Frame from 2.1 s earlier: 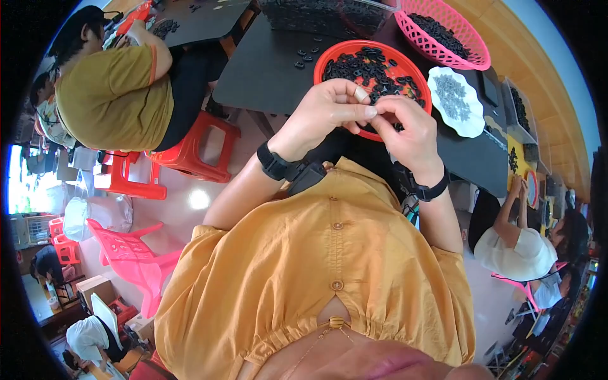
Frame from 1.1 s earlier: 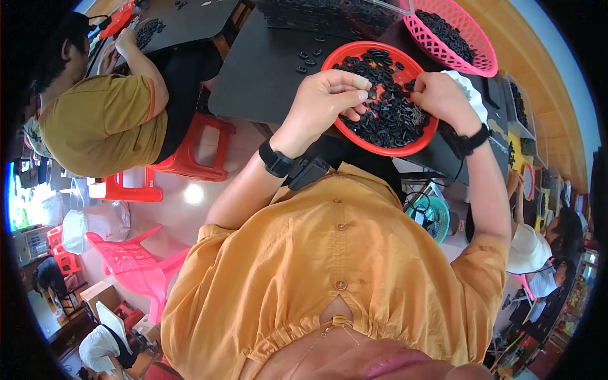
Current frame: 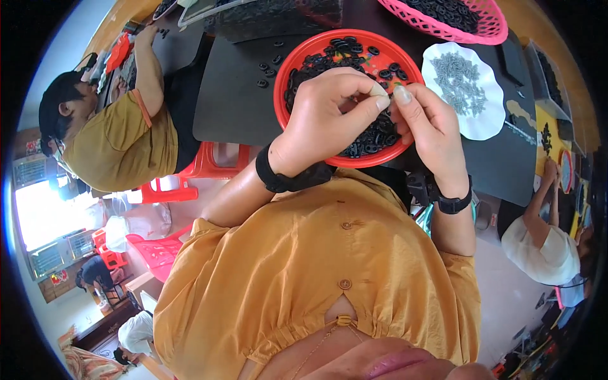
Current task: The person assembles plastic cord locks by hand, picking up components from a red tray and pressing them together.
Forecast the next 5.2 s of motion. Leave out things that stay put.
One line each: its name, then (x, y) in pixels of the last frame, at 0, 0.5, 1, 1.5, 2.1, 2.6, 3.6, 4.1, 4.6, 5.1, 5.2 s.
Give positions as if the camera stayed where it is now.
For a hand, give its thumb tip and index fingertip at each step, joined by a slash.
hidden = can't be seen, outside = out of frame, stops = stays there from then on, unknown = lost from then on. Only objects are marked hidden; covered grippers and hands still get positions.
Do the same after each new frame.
left hand: (380, 102)/(378, 93) (357, 105)/(358, 99) (341, 102)/(340, 94) (338, 103)/(339, 96) (334, 93)/(338, 81) (336, 94)/(340, 81) (328, 90)/(337, 81) (326, 85)/(332, 76) (329, 89)/(332, 87) (332, 83)/(334, 80) (329, 79)/(335, 79)
right hand: (397, 96)/(394, 108) (374, 101)/(371, 112) (358, 92)/(354, 104) (356, 101)/(353, 108) (413, 76)/(410, 69) (404, 87)/(403, 84) (395, 94)/(398, 89) (351, 103)/(351, 99) (343, 90)/(344, 94) (344, 92)/(345, 94) (347, 94)/(349, 83)

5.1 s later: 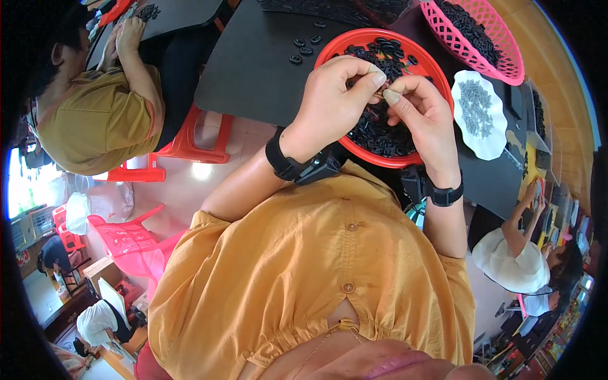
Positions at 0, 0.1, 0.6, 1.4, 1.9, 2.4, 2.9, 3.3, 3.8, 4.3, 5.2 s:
black cord lock plunger: (384, 84) (382, 82) (391, 87) (407, 83) (405, 79) hidden hidden hidden hidden hidden hidden
left hand: (378, 78)/(378, 76) (377, 74)/(379, 75) (383, 77)/(387, 69) (393, 87)/(397, 77) (394, 78)/(398, 67) (359, 60)/(363, 52) (366, 72)/(364, 63) (388, 83)/(392, 78) (384, 79)/(386, 72) (384, 115)/(388, 106) (402, 104)/(415, 105)
right hand: (392, 91)/(389, 93) (391, 93)/(394, 83) (395, 93)/(396, 89) (410, 97)/(407, 90) (417, 92)/(410, 81) (448, 92)/(441, 82) (444, 102)/(437, 93) (430, 97)/(426, 86) (441, 92)/(438, 83) (444, 103)/(442, 94) (424, 104)/(429, 93)

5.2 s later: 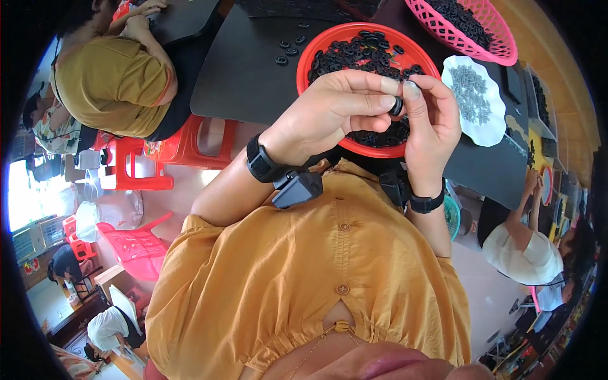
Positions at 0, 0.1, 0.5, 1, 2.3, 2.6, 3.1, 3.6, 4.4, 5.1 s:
black oval cord lock housing: (396, 105) (391, 101) (383, 94) (381, 96) (373, 103) (380, 90) hidden hidden hidden hidden
left hand: (384, 91)/(400, 92) (383, 93)/(397, 89) (377, 92)/(384, 87) (372, 100)/(375, 86) (361, 97)/(350, 87) (364, 97)/(358, 84) (356, 91)/(355, 79) (353, 81)/(352, 73) (367, 86)/(365, 83) (374, 102)/(369, 101)
right hand: (408, 90)/(413, 79) (414, 89)/(418, 78) (414, 90)/(410, 77) (403, 95)/(399, 82) (370, 114)/(377, 94) (381, 105)/(386, 88) (428, 47)/(425, 40) (395, 62)/(395, 61) (385, 77)/(383, 91) (386, 98)/(387, 101)

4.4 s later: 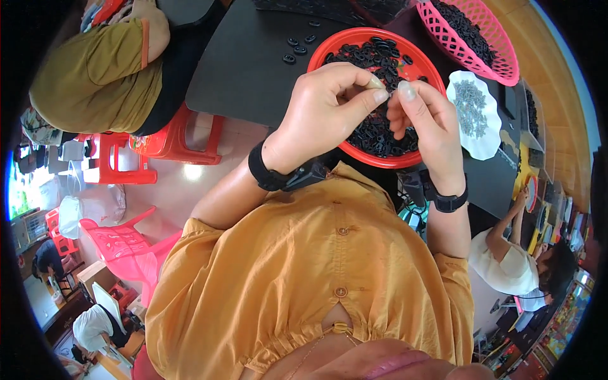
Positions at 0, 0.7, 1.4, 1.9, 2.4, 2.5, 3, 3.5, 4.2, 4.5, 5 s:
small metal pin: (389, 93) (392, 95) (404, 108) (394, 96) hidden hidden hidden hidden hidden hidden hidden
black cord lock plunger: hidden hidden hidden hidden hidden hidden (373, 81) (393, 86) (409, 103) (406, 104) (405, 121)
left hand: (381, 95)/(378, 92) (384, 111)/(379, 109) (398, 113)/(394, 110) (388, 102)/(385, 112) (379, 73)/(377, 65) (369, 71)/(367, 63) (368, 80)/(365, 70) (388, 89)/(390, 80) (399, 104)/(401, 94) (396, 103)/(400, 93) (395, 111)/(402, 104)
right hand: (401, 90)/(396, 102) (397, 109)/(396, 111) (409, 117)/(404, 123) (401, 120)/(405, 109) (420, 115)/(417, 108) (423, 114)/(419, 108) (422, 109)/(418, 102) (426, 109)/(420, 103) (421, 107)/(412, 99) (416, 108)/(409, 100) (426, 114)/(407, 107)

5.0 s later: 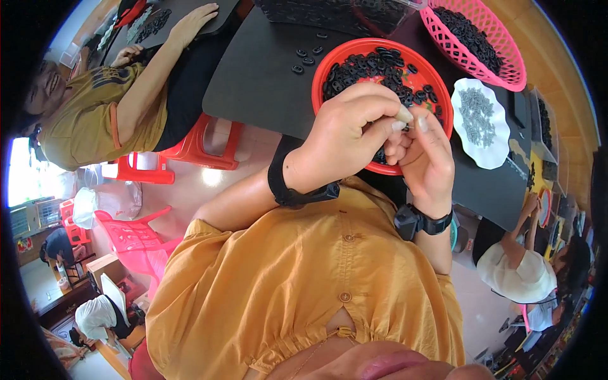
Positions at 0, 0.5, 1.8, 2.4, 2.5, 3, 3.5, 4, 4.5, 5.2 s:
black oval cord lock housing: hidden hidden (387, 110) (379, 111) (378, 110) (384, 114) (459, 58) hidden hidden hidden
left hand: (395, 117)/(402, 110) (395, 74)/(400, 68) (378, 115)/(381, 103) (372, 114)/(372, 104) (369, 112)/(369, 104) (375, 110)/(362, 104) (375, 109)/(375, 93) (377, 115)/(376, 103) (377, 114)/(375, 104) (367, 71)/(369, 62)
right hand: (427, 119)/(408, 113) (441, 124)/(436, 109) (404, 106)/(404, 93) (390, 112)/(388, 95) (387, 114)/(387, 95) (383, 123)/(387, 102) (458, 67)/(461, 49) (444, 86)/(439, 80) (443, 107)/(442, 98) (392, 93)/(389, 90)

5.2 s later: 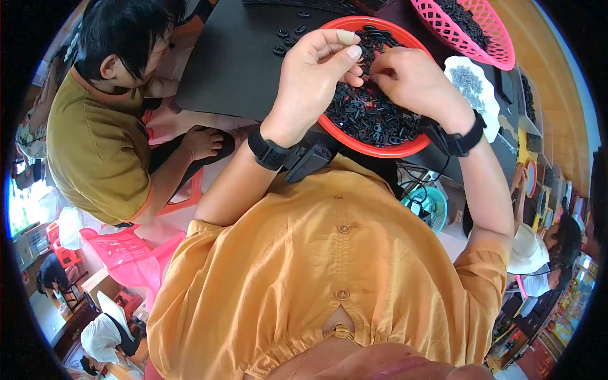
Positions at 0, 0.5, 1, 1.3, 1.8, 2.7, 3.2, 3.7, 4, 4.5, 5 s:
black cord lock plunger: hidden hidden hidden (372, 68) (379, 69) (393, 62) hidden hidden hidden hidden hidden
black oval cord lock housing: hidden hidden hidden hidden hidden hidden hidden (392, 83) (389, 93) (377, 103) (369, 101)
left hand: (358, 50)/(359, 40) (355, 53)/(359, 44) (354, 51)/(358, 41) (357, 54)/(362, 42) (369, 70)/(376, 58) (377, 56)/(383, 48) (377, 72)/(377, 66) (388, 88)/(387, 81) (381, 99)/(387, 78) (368, 111)/(368, 93) (358, 107)/(355, 100)
right hand: (382, 72)/(378, 69) (379, 77)/(377, 72) (373, 78)/(374, 73) (379, 74)/(377, 73) (386, 80)/(375, 79) (403, 71)/(391, 50) (455, 76)/(449, 64) (432, 94)/(425, 79) (420, 95)/(414, 81) (399, 96)/(393, 81) (386, 100)/(378, 87)

